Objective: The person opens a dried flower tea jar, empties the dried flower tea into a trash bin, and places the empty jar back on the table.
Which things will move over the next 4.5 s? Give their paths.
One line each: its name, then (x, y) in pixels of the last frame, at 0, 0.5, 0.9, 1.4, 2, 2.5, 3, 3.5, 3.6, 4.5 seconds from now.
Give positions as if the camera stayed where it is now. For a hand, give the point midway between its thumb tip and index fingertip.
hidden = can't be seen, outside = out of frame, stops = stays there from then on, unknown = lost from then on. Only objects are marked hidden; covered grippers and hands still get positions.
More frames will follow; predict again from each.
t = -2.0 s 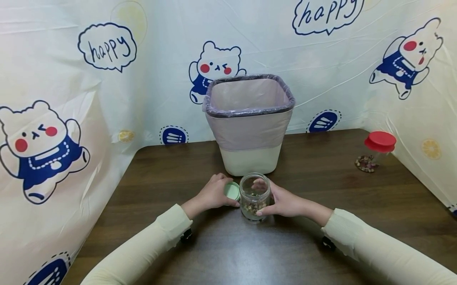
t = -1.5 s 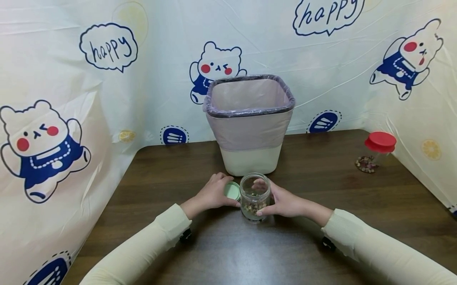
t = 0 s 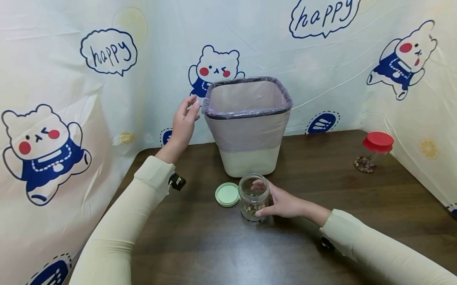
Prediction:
clear glass jar: (254, 197) (254, 199) (254, 199) (254, 198) (254, 199) (255, 199) (260, 192) (271, 177) (275, 174) (309, 131)
dried flower tea: (253, 210) (252, 211) (252, 210) (253, 210) (253, 210) (253, 210) (259, 200) (269, 185) (271, 182) (303, 143)
left hand: (190, 98) (197, 95) (201, 95) (202, 97) (203, 99) stops
right hand: (248, 198) (248, 199) (248, 199) (248, 199) (248, 199) (248, 199) (253, 191) (264, 177) (268, 174) (303, 129)

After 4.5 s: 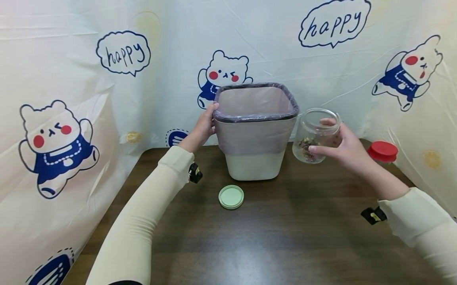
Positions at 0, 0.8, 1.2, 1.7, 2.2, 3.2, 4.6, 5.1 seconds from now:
clear glass jar: (316, 136) (330, 97) (326, 84) (317, 77) (306, 70) (292, 78) (290, 80) (287, 80)
dried flower tea: (309, 148) (326, 118) (326, 107) (322, 100) (311, 97) (290, 92) (288, 91) (286, 91)
right hand: (310, 134) (320, 92) (319, 81) (313, 73) (301, 70) (285, 77) (284, 76) (282, 77)

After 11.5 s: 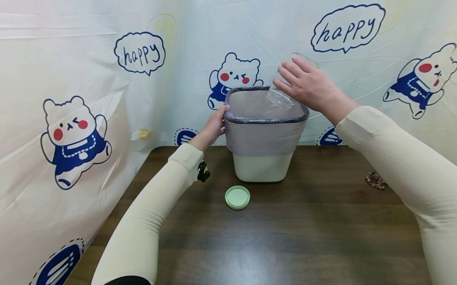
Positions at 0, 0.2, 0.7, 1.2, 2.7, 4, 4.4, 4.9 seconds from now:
clear glass jar: (291, 82) (291, 82) (289, 83) (287, 83) (282, 88) (301, 61) (304, 62) (319, 59)
right hand: (284, 82) (282, 82) (279, 84) (275, 85) (274, 92) (291, 59) (301, 58) (313, 59)

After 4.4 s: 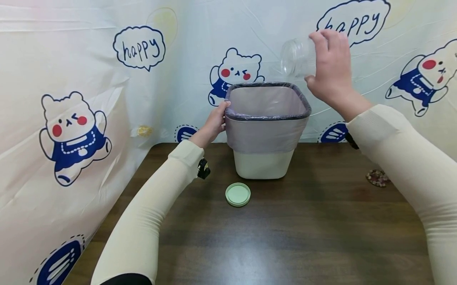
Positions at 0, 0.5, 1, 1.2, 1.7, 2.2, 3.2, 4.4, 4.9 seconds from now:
clear glass jar: (307, 58) (323, 55) (333, 66) (337, 69) (342, 80) (343, 92) (342, 119) (322, 151) (312, 161)
right hand: (304, 54) (316, 55) (325, 62) (330, 64) (334, 77) (337, 87) (332, 117) (315, 150) (306, 161)

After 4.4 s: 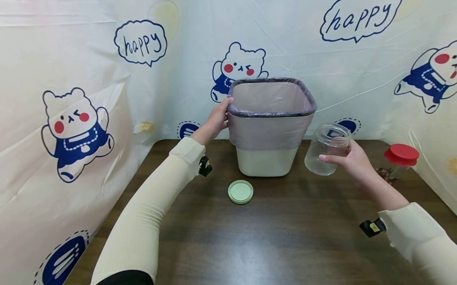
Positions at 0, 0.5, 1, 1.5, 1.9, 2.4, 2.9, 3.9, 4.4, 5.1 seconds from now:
clear glass jar: (327, 150) (316, 160) (306, 171) (297, 176) (289, 178) (283, 180) (280, 180) stops
right hand: (320, 148) (310, 159) (300, 170) (291, 174) (284, 176) (277, 178) (275, 179) (275, 179) (278, 177) (304, 164)

